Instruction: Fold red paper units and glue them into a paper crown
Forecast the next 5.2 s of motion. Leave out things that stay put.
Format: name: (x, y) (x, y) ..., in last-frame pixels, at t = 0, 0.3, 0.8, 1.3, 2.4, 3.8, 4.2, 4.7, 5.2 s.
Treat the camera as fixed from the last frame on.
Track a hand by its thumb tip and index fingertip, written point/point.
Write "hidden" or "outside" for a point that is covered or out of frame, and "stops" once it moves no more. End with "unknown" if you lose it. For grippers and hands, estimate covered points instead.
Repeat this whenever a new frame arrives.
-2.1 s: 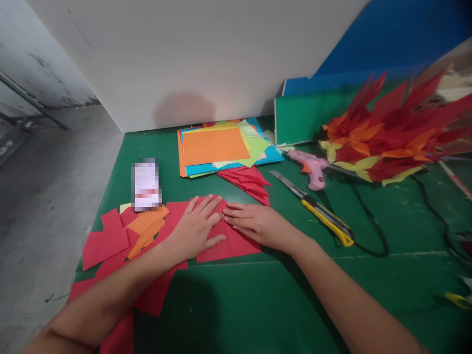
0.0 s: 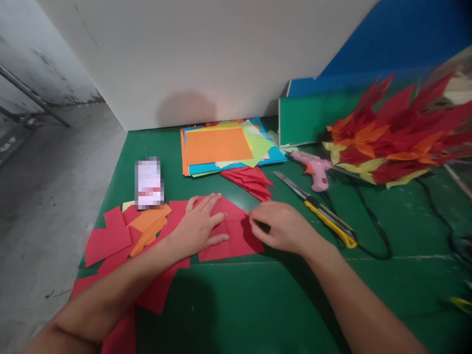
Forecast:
left hand: (228, 235)/(223, 220) (228, 236)/(223, 218) (218, 211)/(207, 195) (217, 210)/(205, 193) (206, 202)/(203, 191) (217, 220)/(227, 225) (218, 224)/(226, 222) (222, 226)/(227, 223) (217, 237)/(220, 231)
right hand: (250, 220)/(250, 227) (245, 216)/(247, 222) (233, 210)/(220, 195) (234, 208)/(230, 204) (230, 218)/(219, 212) (233, 218)/(222, 217) (234, 218)/(220, 216) (233, 217)/(220, 216) (230, 213)/(214, 202)

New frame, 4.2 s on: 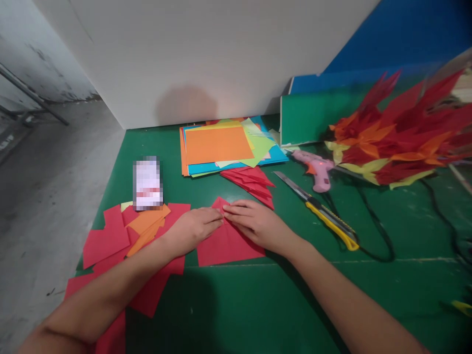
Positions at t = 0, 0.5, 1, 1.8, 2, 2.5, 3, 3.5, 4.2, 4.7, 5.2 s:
left hand: (218, 226)/(226, 224) (222, 228)/(227, 225) (216, 239)/(220, 232) (220, 237)/(223, 221) (217, 242)/(221, 223) (220, 236)/(222, 223) (209, 220)/(220, 212) (211, 223)/(225, 218) (215, 218)/(224, 210) (211, 218)/(225, 208) (211, 218)/(226, 208)
right hand: (234, 220)/(220, 217) (234, 219)/(220, 217) (230, 214)/(214, 203) (230, 212)/(216, 199) (229, 212)/(216, 199) (228, 214)/(217, 196) (229, 220)/(223, 196) (245, 200)/(240, 194) (241, 207)/(235, 208) (240, 213)/(233, 216) (243, 215)/(233, 216)

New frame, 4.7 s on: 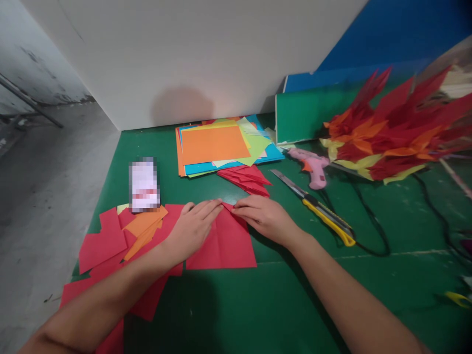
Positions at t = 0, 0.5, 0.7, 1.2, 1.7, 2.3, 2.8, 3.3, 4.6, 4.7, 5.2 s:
left hand: (208, 218)/(223, 208) (209, 218)/(223, 208) (209, 217)/(223, 207) (209, 217)/(223, 208) (209, 218)/(225, 209) (210, 218)/(223, 206) (211, 217)/(220, 203) (211, 217)/(220, 207) (222, 230)/(218, 221) (220, 228)/(218, 214) (204, 207)/(203, 196)
right hand: (238, 213)/(231, 215) (240, 214)/(231, 215) (240, 214)/(231, 216) (240, 214)/(230, 216) (232, 215)/(231, 218) (231, 210)/(223, 207) (248, 212)/(246, 218) (233, 212)/(231, 200) (229, 216)/(216, 205) (227, 216)/(216, 203) (240, 214)/(220, 205)

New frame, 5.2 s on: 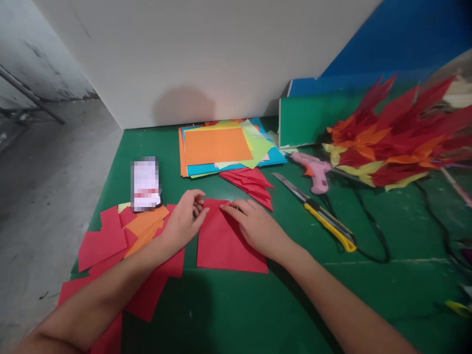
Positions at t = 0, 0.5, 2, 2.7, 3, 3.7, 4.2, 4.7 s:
left hand: (206, 208)/(205, 197) (205, 207)/(210, 200) (211, 213)/(216, 216) (209, 216)/(213, 222) (210, 216)/(215, 220) (208, 214)/(217, 208) (208, 214)/(217, 207) (204, 214)/(207, 212)

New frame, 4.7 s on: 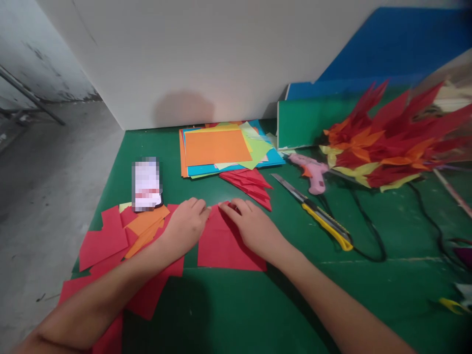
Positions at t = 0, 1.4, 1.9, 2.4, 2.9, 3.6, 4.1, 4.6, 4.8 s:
red paper square: (227, 238) (228, 238) (228, 239) (229, 240) (230, 242) (234, 224) (231, 220) (226, 221) (223, 223)
left hand: (205, 214)/(207, 212) (210, 213)/(204, 211) (221, 228)/(222, 221) (219, 228)/(208, 237) (220, 228)/(219, 228) (219, 247)/(230, 246) (225, 255)/(237, 240) (222, 242)/(236, 245) (228, 251)/(236, 238)
right hand: (241, 218)/(221, 204) (242, 217)/(224, 204) (242, 216)/(223, 201) (243, 216)/(225, 203) (240, 217)/(221, 203) (226, 234)/(212, 203) (244, 214)/(235, 187) (239, 218)/(225, 195) (236, 229)/(228, 194)

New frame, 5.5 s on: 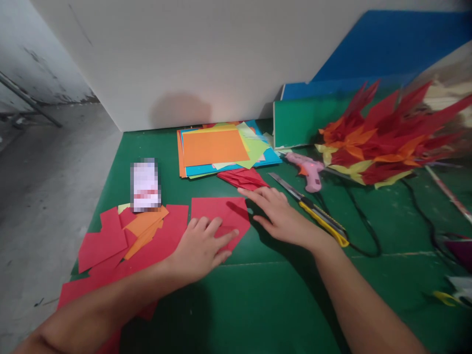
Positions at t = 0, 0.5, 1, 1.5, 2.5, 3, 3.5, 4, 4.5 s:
left hand: (230, 251)/(238, 231) (231, 250)/(237, 228) (234, 252)/(238, 229) (234, 252)/(226, 214) (235, 252)/(225, 209) (235, 253)/(224, 209) (233, 252)/(224, 214) (232, 252)/(222, 222) (234, 252)/(224, 219)
right hand: (254, 211)/(237, 189) (240, 208)/(233, 190) (242, 197)/(239, 198) (234, 214)/(230, 213) (230, 230)/(220, 223) stops

